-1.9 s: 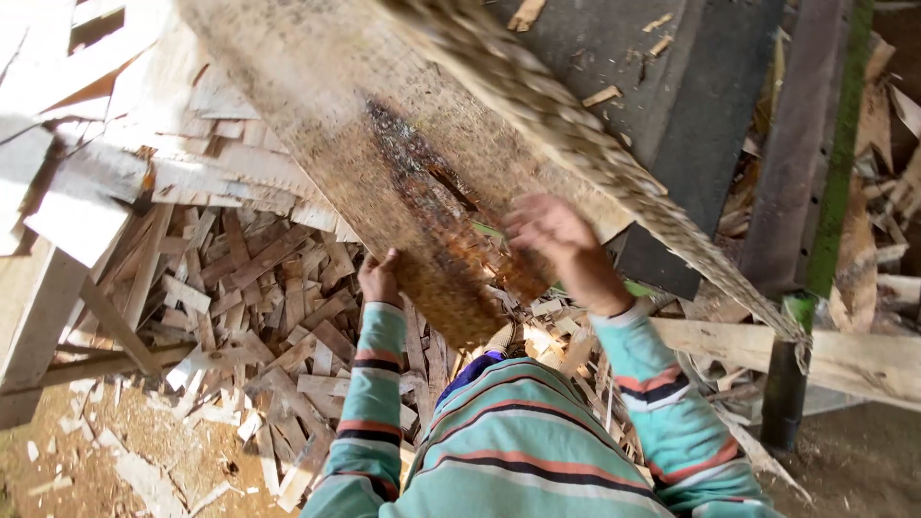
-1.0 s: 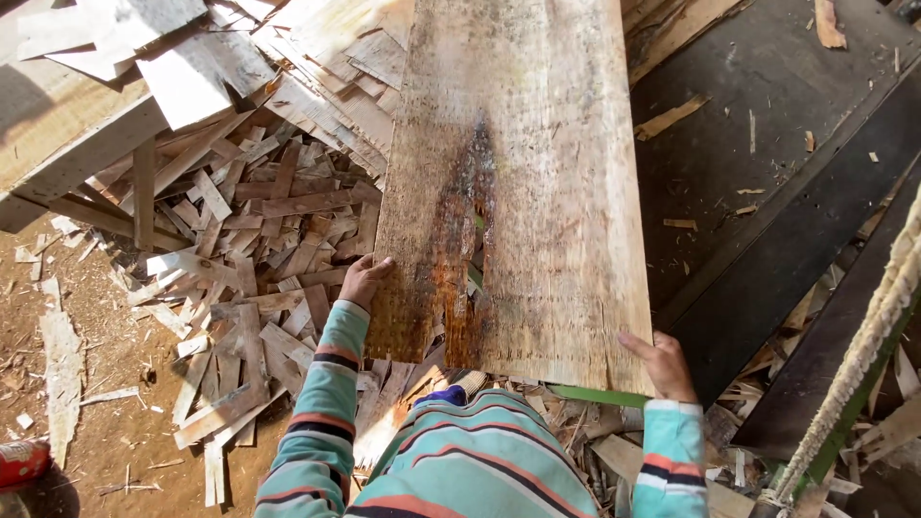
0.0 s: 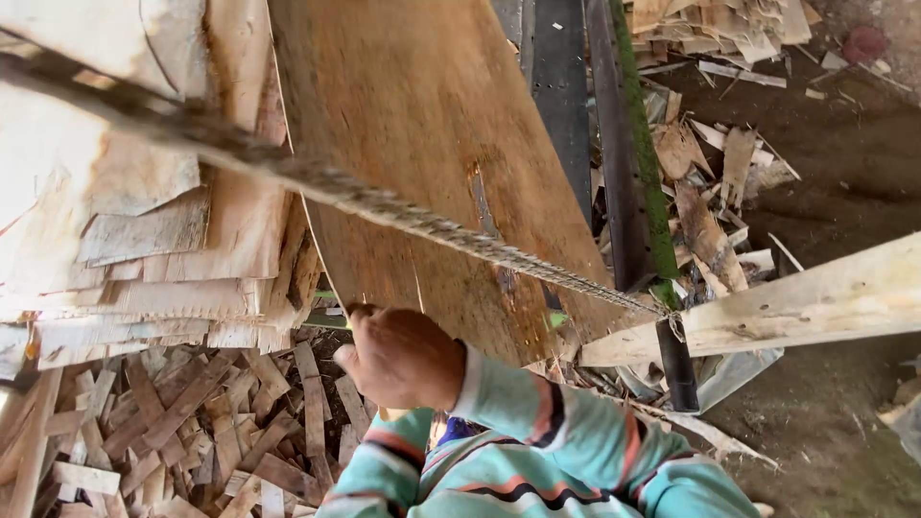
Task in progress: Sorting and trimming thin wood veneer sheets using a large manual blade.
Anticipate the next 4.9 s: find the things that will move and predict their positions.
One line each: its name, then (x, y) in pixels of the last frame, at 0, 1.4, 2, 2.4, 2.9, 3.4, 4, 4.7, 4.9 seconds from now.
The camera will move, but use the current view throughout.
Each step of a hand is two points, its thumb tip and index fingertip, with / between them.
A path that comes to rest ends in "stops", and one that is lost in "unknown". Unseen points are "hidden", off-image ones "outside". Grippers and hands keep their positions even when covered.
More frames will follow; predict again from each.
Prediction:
veneer sheet with dark rotten streak: (432, 165) (503, 177) (507, 173) (493, 190) (499, 190) (489, 195) (489, 201) (362, 207) (224, 254)
long green cutter blade with black handle: (630, 151) (630, 151) (629, 139) (627, 145) (639, 156) (615, 167) (595, 136) stops
left hand: (366, 295)/(396, 279) (397, 290)/(398, 286) (418, 268)/(415, 260) (420, 253)/(410, 237) (415, 260)/(406, 245) (409, 260)/(403, 253) (407, 301)/(408, 291) (327, 338)/(311, 314) (221, 411)/(197, 389)
right hand: (338, 365)/(363, 334) (628, 329)/(629, 324) (673, 308)/(656, 311) (653, 326)/(665, 307) (660, 319)/(670, 309) (624, 339)/(633, 342) (587, 326)/(600, 307) (516, 322)/(519, 298) (441, 300)/(441, 266)

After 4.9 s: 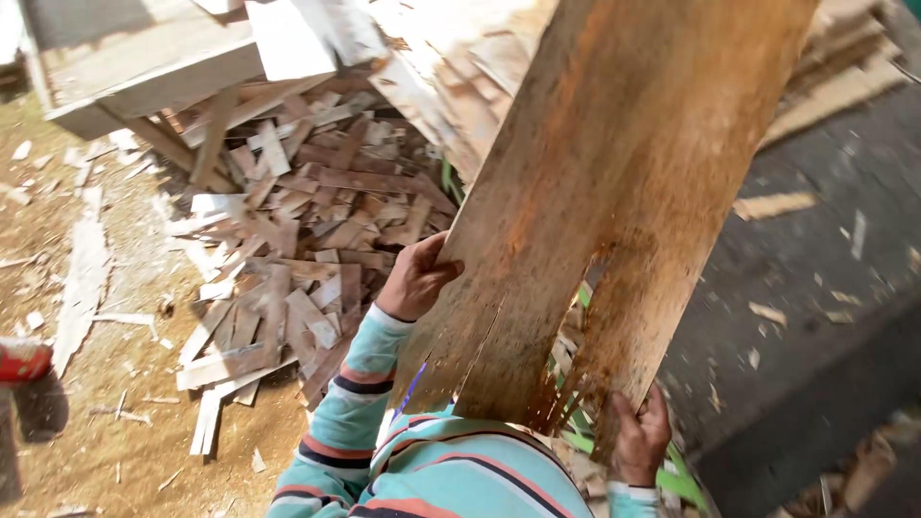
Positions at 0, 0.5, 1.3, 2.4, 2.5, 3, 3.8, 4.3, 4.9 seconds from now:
veneer sheet with dark rotten streak: (604, 201) outside stops
grey weathered veneer sheet: (526, 92) (526, 92) (526, 92) (526, 92) (526, 92) (517, 111) (595, 118) (603, 105) (563, 41)
left hand: (463, 266)/(471, 236) outside/(143, 0) (488, 192)/(497, 194) (578, 90)/(585, 94) (578, 99)/(584, 103) (549, 125)/(555, 110) (507, 139)/(512, 117) (456, 102)/(432, 84) (450, 109)/(445, 107)
right hand: (619, 391)/(646, 372) outside (499, 344)/(506, 334) (555, 269)/(562, 260) (539, 252)/(546, 244) (542, 174)/(553, 172) (604, 254)/(609, 254) (596, 265)/(619, 269) (612, 141)/(621, 147)

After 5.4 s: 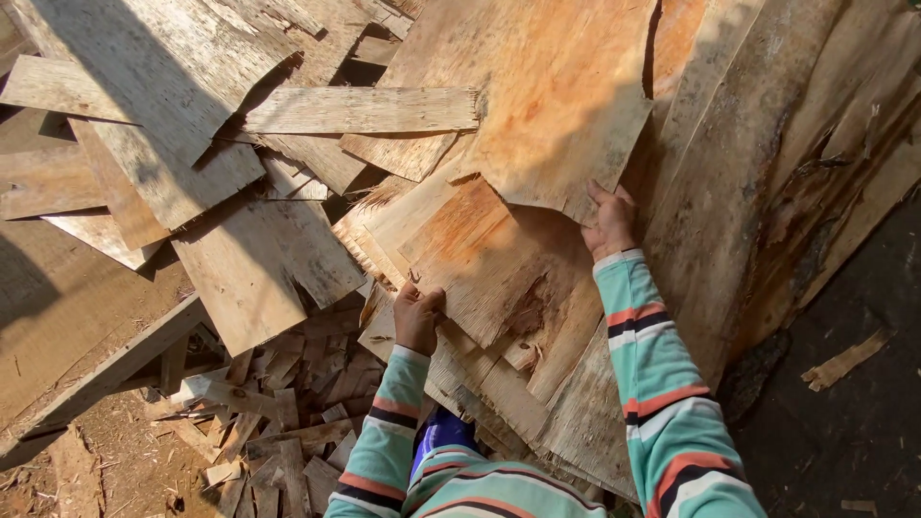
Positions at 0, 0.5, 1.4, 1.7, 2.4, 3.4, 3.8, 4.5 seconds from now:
wide orange veneer sheet with split end: (554, 94) (588, 94) (731, 265) (682, 305) (717, 446) outside outside outside
narrow dark-stained veneer strip: hidden hidden hidden hidden (512, 331) (537, 397) (607, 483) (600, 455)
left hand: (439, 286)/(426, 291) (431, 305)/(421, 310) (375, 252)/(372, 248) (422, 352)/(428, 334) (496, 416)/(499, 395) (455, 499)/(456, 481) outside (547, 516)/(551, 512)
right hand: (594, 183)/(613, 185) (801, 144)/(779, 122) (784, 351)/(779, 310) outside/(766, 506) outside outside outside outside/(704, 495)

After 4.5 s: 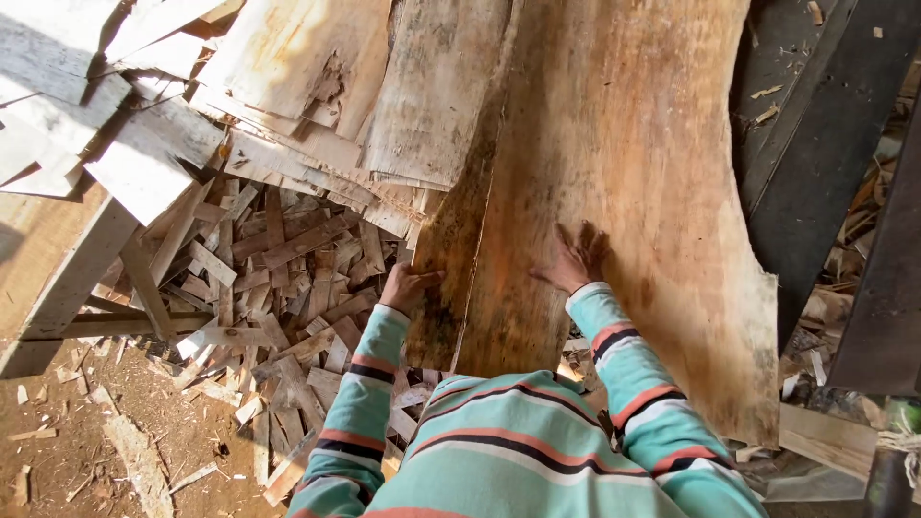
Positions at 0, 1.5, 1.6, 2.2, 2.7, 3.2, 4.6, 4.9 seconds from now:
wide orange veneer sheet with split end: (619, 194) (717, 194) (717, 194) (717, 194) (613, 192) (616, 205) (732, 207) (724, 210)
narrow dark-stained veneer strip: (458, 216) (507, 170) (565, 179) outside hidden hidden hidden hidden
left hand: (432, 279)/(436, 277) (503, 297)/(504, 283) (553, 295)/(553, 280) (557, 319)/(533, 273) (450, 314)/(439, 302) (431, 305)/(416, 304) (625, 372)/(619, 363) (651, 371)/(638, 363)
right hand: (525, 270)/(554, 216) (523, 352)/(520, 310) (554, 344)/(556, 313) (864, 383)/(820, 316) (688, 361)/(749, 348) (693, 385)/(702, 346) (711, 422)/(719, 413) (759, 449)/(749, 435)

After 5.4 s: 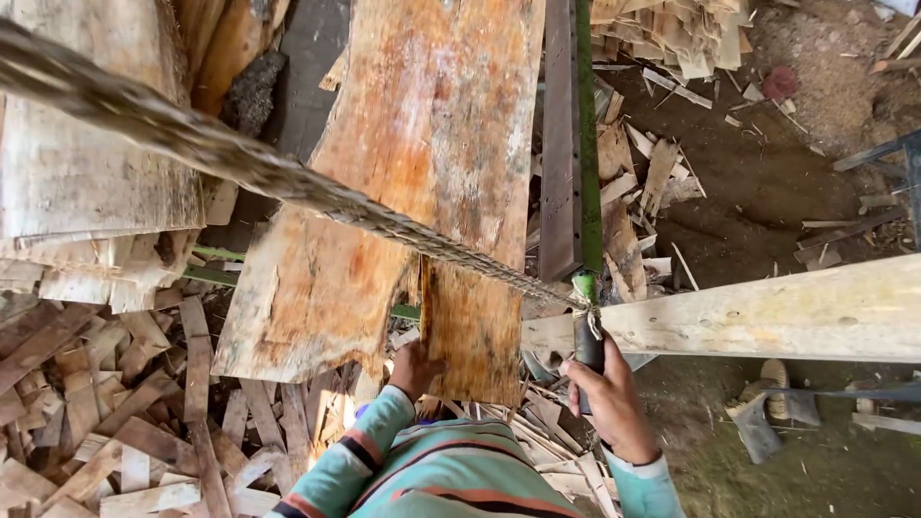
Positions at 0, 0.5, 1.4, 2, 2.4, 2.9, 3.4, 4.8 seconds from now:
wide orange veneer sheet with split end: (417, 194) (411, 187) (395, 173) (405, 166) (418, 157) (397, 173) (409, 187) (349, 153)
long green cutter blade with black handle: (570, 151) (541, 143) (507, 111) (530, 133) (533, 162) (533, 138) (504, 140) (504, 140)
left hand: (446, 366)/(438, 351) (445, 349)/(435, 342) (431, 327)/(430, 315) (449, 286)/(448, 279) (461, 265)/(455, 261) (423, 329)/(424, 321) (339, 359)/(321, 329) (394, 337)/(411, 336)
right hand: (568, 368)/(579, 335) (549, 377)/(565, 359) (554, 351)/(571, 332) (556, 364)/(575, 346) (507, 366)/(528, 353) (558, 357)/(560, 351) (486, 339)/(505, 323) (429, 364)/(437, 342)

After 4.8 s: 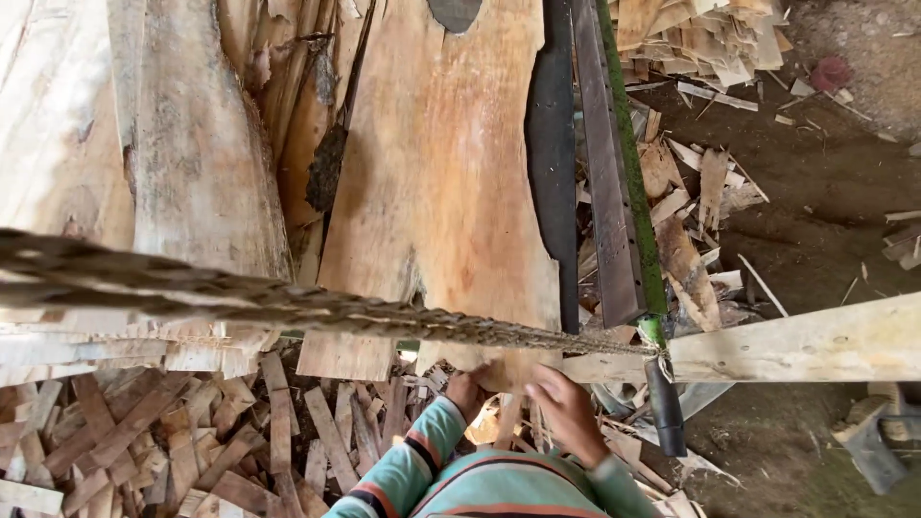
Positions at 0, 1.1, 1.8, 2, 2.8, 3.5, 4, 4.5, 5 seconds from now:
wide orange veneer sheet with split end: (446, 187) (489, 210) (493, 205) (483, 209) (472, 237) (479, 237) (474, 231) (490, 244) (490, 232)
long green cutter blade with black handle: (614, 173) (656, 165) (666, 163) (661, 158) (636, 170) (644, 180) (657, 175) (660, 175) (658, 168)
left hand: (479, 357)/(495, 355) (390, 375)/(382, 360) (394, 358)/(389, 348) (402, 380)/(395, 356) (392, 420)/(379, 393) (439, 388)/(445, 378) (487, 367)/(483, 355) (507, 374)/(503, 347) (506, 365)/(503, 340)
right hand: (528, 386)/(531, 362) (678, 370)/(651, 367) (681, 384)/(681, 366) (682, 382)/(677, 364) (670, 385)/(668, 370) (675, 380)/(676, 371) (678, 376)/(676, 353) (661, 383)/(662, 368) (666, 380)/(668, 366)

